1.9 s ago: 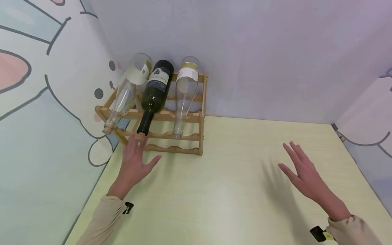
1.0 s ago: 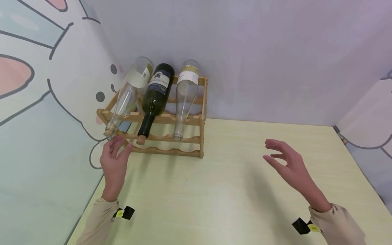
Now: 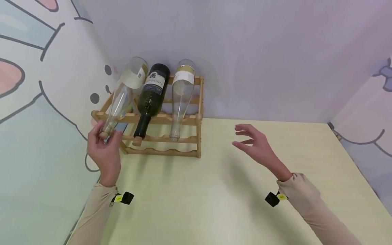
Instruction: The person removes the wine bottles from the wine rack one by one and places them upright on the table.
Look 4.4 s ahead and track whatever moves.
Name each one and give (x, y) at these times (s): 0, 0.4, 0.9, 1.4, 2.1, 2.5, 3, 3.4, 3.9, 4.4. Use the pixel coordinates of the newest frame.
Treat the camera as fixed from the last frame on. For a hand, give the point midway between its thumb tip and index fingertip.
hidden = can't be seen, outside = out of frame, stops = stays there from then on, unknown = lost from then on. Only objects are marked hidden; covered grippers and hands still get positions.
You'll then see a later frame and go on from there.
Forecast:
clear glass bottle with cork: (126, 95) (126, 95) (126, 95) (126, 95) (122, 90) (118, 87) (109, 82) (103, 83) (97, 82) (88, 81)
left hand: (108, 127) (107, 125) (108, 123) (107, 121) (97, 113) (89, 105) (73, 92) (61, 88) (48, 82) (31, 78)
right hand: (235, 136) (217, 133) (199, 129) (194, 131) stops

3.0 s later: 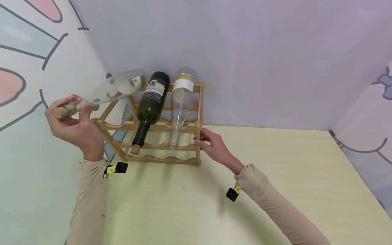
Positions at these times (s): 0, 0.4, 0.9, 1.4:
clear glass bottle with cork: (109, 89) (103, 90) (97, 89) (87, 89)
left hand: (72, 100) (60, 96) (47, 90) (31, 87)

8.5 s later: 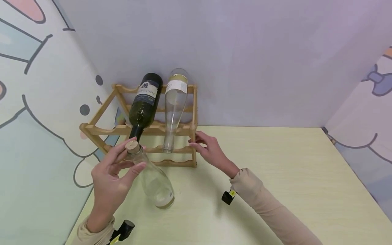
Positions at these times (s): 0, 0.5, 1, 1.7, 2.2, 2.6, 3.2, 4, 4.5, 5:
clear glass bottle with cork: (154, 180) (153, 179) (153, 179) (153, 179) (153, 179) (153, 179) (153, 179) (151, 177) (156, 178) (169, 177)
left hand: (138, 152) (134, 153) (115, 145) (89, 135) (83, 133) (82, 127) (85, 125) stops
right hand: (189, 142) (190, 142) (195, 144) (196, 157) (186, 166) (171, 171) (148, 172) (137, 173) (143, 175) (155, 177)

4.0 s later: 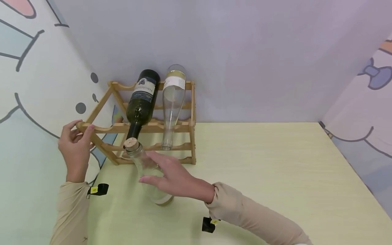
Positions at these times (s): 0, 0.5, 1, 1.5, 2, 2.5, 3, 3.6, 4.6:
clear glass bottle with cork: (151, 175) (156, 176) (169, 175) (179, 168) (189, 162) (197, 159) (203, 150) (207, 143) (213, 130)
right hand: (137, 171) (143, 174) (155, 175) (169, 169) (181, 163) (189, 157) (196, 149) (203, 139) (210, 122)

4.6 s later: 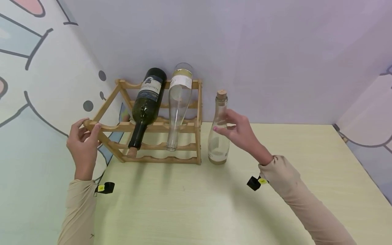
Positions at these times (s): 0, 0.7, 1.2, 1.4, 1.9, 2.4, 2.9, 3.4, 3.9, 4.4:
clear glass bottle with cork: (219, 131) (220, 123) (218, 119) (218, 118) (221, 117) stops
left hand: (89, 121) (89, 122) (89, 122) (89, 122) (90, 122) (89, 122) (86, 121) (82, 121) (95, 121) (110, 124)
right hand: (216, 123) (216, 114) (215, 111) (215, 109) (220, 107) (220, 107) (228, 106) (229, 110) (214, 119) (203, 128)

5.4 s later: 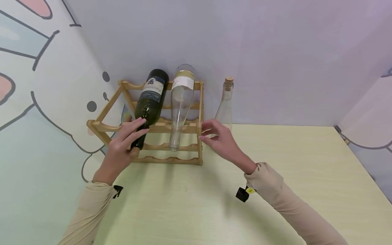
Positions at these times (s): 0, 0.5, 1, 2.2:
dark green wine bottle: (150, 104) (150, 104) (151, 104) (146, 95)
left hand: (137, 136) (142, 137) (140, 132) (138, 108)

